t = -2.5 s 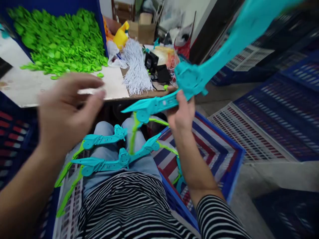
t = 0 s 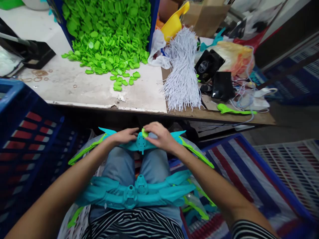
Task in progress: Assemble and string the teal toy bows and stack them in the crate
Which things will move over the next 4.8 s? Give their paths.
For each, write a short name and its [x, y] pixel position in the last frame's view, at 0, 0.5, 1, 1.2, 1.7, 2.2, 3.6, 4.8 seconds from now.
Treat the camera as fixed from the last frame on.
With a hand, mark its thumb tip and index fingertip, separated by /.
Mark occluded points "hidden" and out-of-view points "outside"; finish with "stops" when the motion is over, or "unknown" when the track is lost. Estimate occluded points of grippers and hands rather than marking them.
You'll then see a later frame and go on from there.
small green plastic cap: [145, 133] [143, 144] [144, 143] [146, 141] hidden hidden hidden hidden
small green plastic cap: hidden hidden hidden hidden [136, 85] [151, 99] [145, 150] [144, 151]
left hand: [139, 140]/[143, 130] [147, 138]/[145, 138] [145, 138]/[145, 136] [147, 144]/[146, 136] [143, 145]/[145, 139] [153, 144]/[147, 143] [152, 147]/[147, 145] [153, 149]/[145, 145]
right hand: [144, 134]/[142, 131] [141, 147]/[140, 144] [142, 146]/[143, 134] [144, 117]/[142, 116] [137, 82]/[137, 83] [149, 99]/[147, 95] [144, 152]/[147, 134] [144, 154]/[147, 134]

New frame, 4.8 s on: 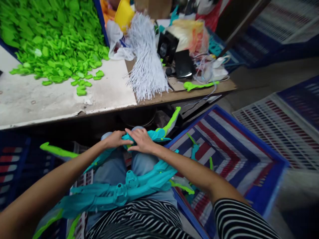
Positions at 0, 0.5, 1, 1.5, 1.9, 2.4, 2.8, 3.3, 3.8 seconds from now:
teal toy bow with green tips: [128, 141] [122, 144] [118, 140] stops
small green plastic cap: [129, 147] [123, 142] [119, 136] stops
white string: hidden hidden [185, 112] [188, 103] [186, 105] [185, 105] [184, 107] stops
left hand: [133, 142]/[127, 141] [117, 147]/[128, 141] [138, 151]/[141, 142] [174, 137]/[175, 138] [179, 135]/[182, 132] [185, 131]/[184, 133] [185, 132]/[186, 134] stops
right hand: [127, 149]/[126, 130] [160, 90]/[159, 87] [193, 139]/[192, 139] [188, 127]/[186, 128] [186, 128]/[185, 129] [186, 128]/[184, 129] [187, 131]/[185, 133] stops

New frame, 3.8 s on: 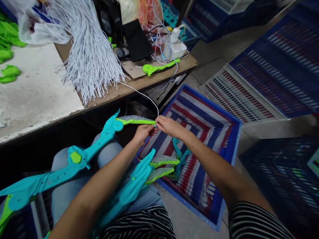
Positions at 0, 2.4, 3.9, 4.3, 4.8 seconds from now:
teal toy bow with green tips: [76, 159] [91, 152] [95, 146] stops
small green plastic cap: [76, 157] [89, 151] hidden hidden hidden
white string: [145, 96] hidden [16, 220] stops
right hand: [155, 124]/[155, 125] [139, 133]/[135, 130] [69, 163]/[62, 160] stops

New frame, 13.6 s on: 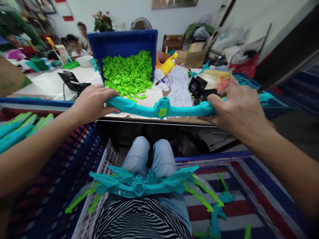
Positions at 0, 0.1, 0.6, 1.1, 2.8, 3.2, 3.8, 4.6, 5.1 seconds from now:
teal toy bow with green tips: [138, 187] [138, 187] [138, 187] [138, 187] [138, 187] [143, 185] [147, 184] [145, 179] [145, 179]
teal toy bow with green tips: [162, 109] [161, 107] [155, 93] [116, 66] hidden hidden hidden hidden hidden
teal toy bow with green tips: [151, 179] [151, 179] [151, 179] [151, 179] [151, 179] [150, 177] [148, 149] [147, 153] [147, 153]
small green plastic cap: [162, 113] [161, 111] [155, 99] [115, 69] hidden hidden hidden hidden hidden
white string: [159, 123] [157, 119] [135, 131] [114, 142] hidden hidden hidden hidden hidden
left hand: [122, 109]/[118, 97] [118, 108]/[117, 96] [74, 86]/[55, 56] [65, 81]/[82, 76] [129, 176]/[130, 168] [142, 188]/[140, 182] [148, 183]/[150, 173] [131, 103]/[132, 102] [137, 106]/[132, 104]
right hand: [198, 111]/[213, 102] [197, 110]/[215, 100] [191, 104]/[209, 90] [142, 106]/[157, 94] [168, 176]/[166, 168] [166, 187]/[166, 181] [146, 149]/[143, 143] [141, 108]/[140, 107] [148, 106]/[147, 107]

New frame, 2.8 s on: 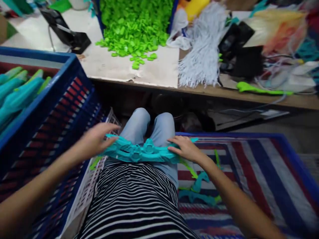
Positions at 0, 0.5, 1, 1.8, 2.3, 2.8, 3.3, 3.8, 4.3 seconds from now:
teal toy bow with green tips: [135, 154] [142, 151] [146, 150] [145, 147] stops
teal toy bow with green tips: [149, 147] [150, 145] [151, 120] [150, 124] [150, 124] [150, 124] [150, 124] [150, 124] [152, 119]
small green plastic cap: hidden hidden hidden [147, 71] [155, 71] [156, 71] [163, 74] stops
left hand: [127, 142]/[129, 134] [140, 153]/[139, 148] [147, 150]/[150, 142] [137, 63]/[138, 63] [143, 67]/[138, 66] [157, 74]/[158, 72] [151, 70]/[146, 63] [150, 120]/[150, 115] [153, 114]/[151, 114]
right hand: [168, 146]/[167, 139] [165, 155]/[166, 150] [149, 120]/[146, 113] [148, 70]/[147, 70] [158, 68]/[156, 70] [158, 72]/[154, 71] [168, 71]/[164, 73] [159, 73]/[161, 74] [158, 78]/[158, 76]

